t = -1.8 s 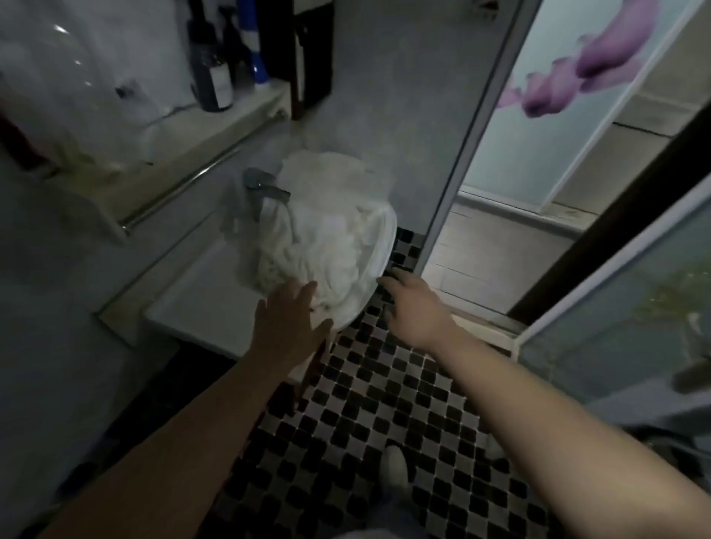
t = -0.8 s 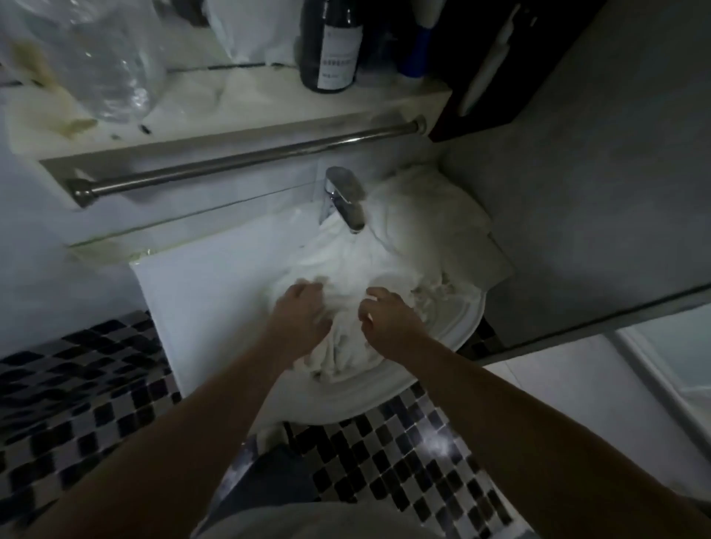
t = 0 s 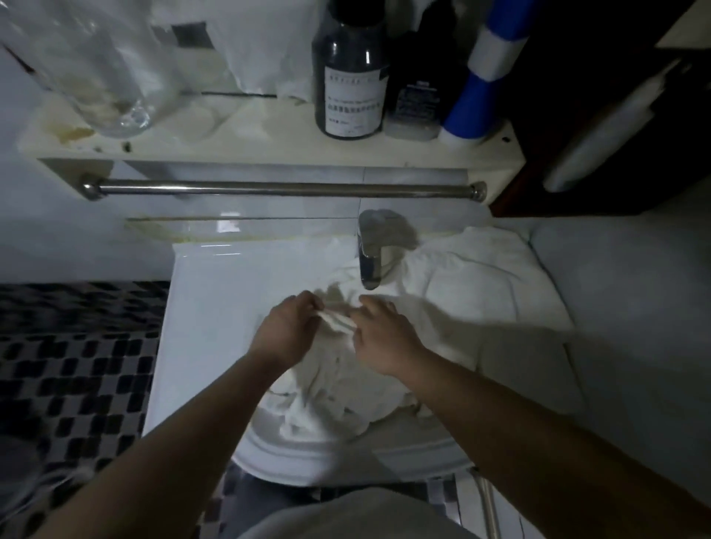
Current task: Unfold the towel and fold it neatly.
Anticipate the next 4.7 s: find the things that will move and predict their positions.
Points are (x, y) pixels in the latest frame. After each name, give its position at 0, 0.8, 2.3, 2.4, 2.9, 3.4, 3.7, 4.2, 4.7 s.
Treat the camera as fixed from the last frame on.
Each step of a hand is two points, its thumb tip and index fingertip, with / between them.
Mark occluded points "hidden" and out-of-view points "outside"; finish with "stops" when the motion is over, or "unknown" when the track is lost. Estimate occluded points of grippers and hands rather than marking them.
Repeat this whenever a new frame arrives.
white towel: (400, 317) (374, 340) (365, 339) (357, 340) (354, 332) (347, 338) (360, 327) (369, 326) (376, 353)
left hand: (311, 318)/(316, 307) (314, 297)/(332, 277) (320, 293)/(320, 272) (323, 290)/(322, 253) (290, 297)/(292, 296) (320, 251)/(315, 278) (332, 282)/(325, 261) (330, 273)/(329, 260) (404, 321)/(405, 305)
right hand: (353, 330)/(353, 317) (412, 283)/(415, 282) (380, 291)/(395, 310) (366, 282)/(359, 270) (372, 244)/(374, 248) (370, 286)/(369, 229) (401, 249)/(395, 251) (408, 253)/(414, 232) (414, 301)/(413, 283)

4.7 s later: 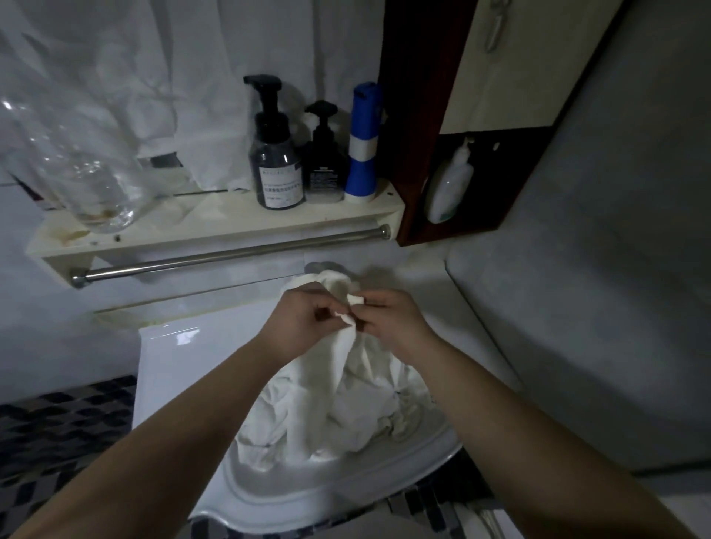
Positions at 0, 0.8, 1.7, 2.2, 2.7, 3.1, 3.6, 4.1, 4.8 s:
white towel: (339, 372) (337, 366) (372, 333) (358, 331) (360, 324) (359, 327) (358, 332) (358, 340) (347, 364)
left hand: (347, 324)/(345, 312) (350, 297)/(350, 299) (344, 301)/(308, 316) (285, 304)/(274, 317) (277, 284)/(267, 297) (279, 290)/(269, 298) (275, 310)/(272, 306) (266, 306)/(270, 301) (317, 328)/(315, 315)
right hand: (351, 308)/(349, 296) (354, 302)/(350, 287) (455, 236)/(452, 228) (472, 233)/(468, 226) (469, 237)/(463, 230) (470, 240)/(465, 234) (471, 244)/(467, 236) (463, 249)/(455, 244) (347, 312)/(339, 310)

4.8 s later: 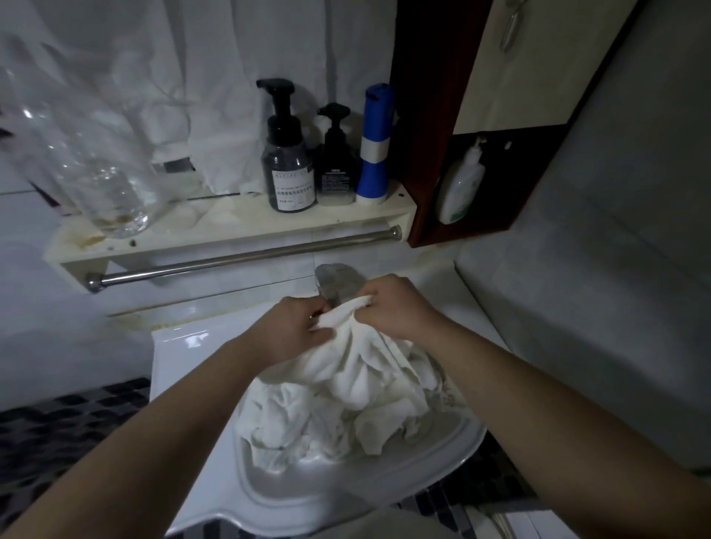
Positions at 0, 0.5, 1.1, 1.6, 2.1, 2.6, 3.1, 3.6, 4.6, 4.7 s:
white towel: (361, 367) (356, 343) (360, 338) (369, 338) (371, 329) (401, 360) (397, 362) (401, 339) (447, 353) (452, 353)
left hand: (331, 331)/(328, 318) (309, 303)/(312, 303) (279, 323)/(282, 315) (298, 343)/(295, 336) (313, 260)/(305, 291) (407, 275)/(413, 285) (393, 302)/(423, 287) (378, 289)/(378, 286) (437, 304)/(431, 294) (437, 300)/(430, 297)
right hand: (360, 314)/(353, 313) (378, 283)/(372, 295) (400, 278)/(401, 289) (406, 270)/(409, 281) (417, 256)/(409, 260) (417, 273)/(418, 260) (421, 285)/(421, 266) (467, 283)/(455, 261) (548, 310)/(530, 289) (548, 315)/(531, 294)

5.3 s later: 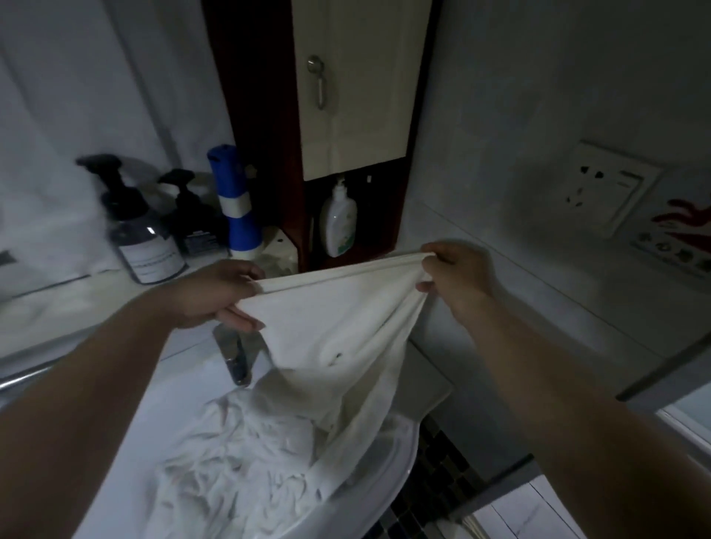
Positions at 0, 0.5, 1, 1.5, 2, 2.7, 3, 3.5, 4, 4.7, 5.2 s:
white towel: (344, 345) (287, 302) (289, 292) (270, 245) (174, 106) (176, 190) (96, 155) outside outside outside outside
left hand: (258, 293)/(265, 285) (151, 265)/(179, 271) (153, 241)/(141, 241) (24, 87)/outside unknown
right hand: (425, 262)/(419, 248) (354, 180)/(349, 161) (349, 156)/(346, 140) (340, 68)/(347, 47) outside outside outside outside outside unknown

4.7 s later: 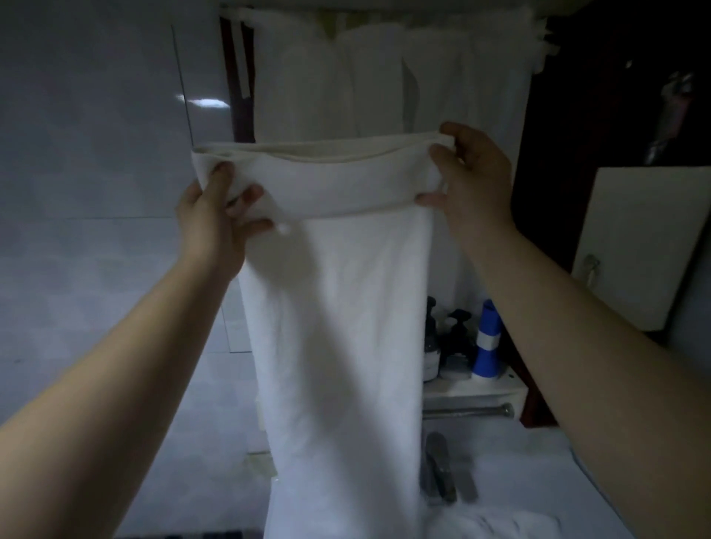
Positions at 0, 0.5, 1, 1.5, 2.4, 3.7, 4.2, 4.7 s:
white towel: (339, 322) (357, 366) outside outside outside outside outside outside
left hand: (231, 168)/(236, 166) (251, 219)/(244, 224) (196, 439)/(207, 517) outside outside outside outside outside
right hand: (434, 152)/(439, 131) (480, 193)/(476, 177) (574, 366)/(555, 338) outside (419, 503)/(414, 488) outside/(412, 516) outside outside

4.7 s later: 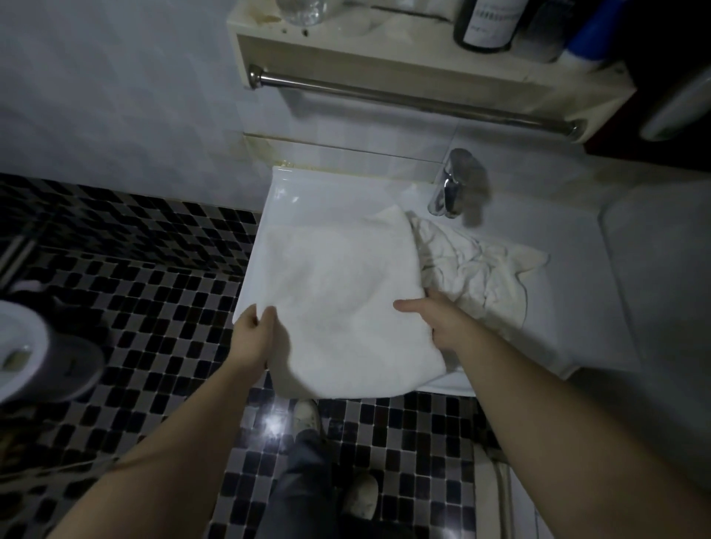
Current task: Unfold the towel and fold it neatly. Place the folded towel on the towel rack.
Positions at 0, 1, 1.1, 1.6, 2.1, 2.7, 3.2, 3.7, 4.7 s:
white towel: (344, 306) (332, 305) (327, 308) (292, 300) (284, 297) (270, 243) (282, 219) (322, 219) (524, 346)
left hand: (269, 309)/(272, 311) (261, 295)/(261, 305) (257, 297)/(259, 304) (218, 293)/(221, 300) (224, 283)/(222, 291) (198, 216)/(205, 224) (207, 169)/(213, 175) (248, 159)/(252, 150) (474, 251)/(495, 207)
right hand: (390, 304)/(393, 296) (385, 318)/(379, 313) (371, 327)/(370, 328) (337, 298)/(341, 296) (319, 306)/(326, 313) (308, 204)/(303, 205) (336, 187)/(337, 183) (399, 204)/(400, 179) (639, 443)/(700, 399)

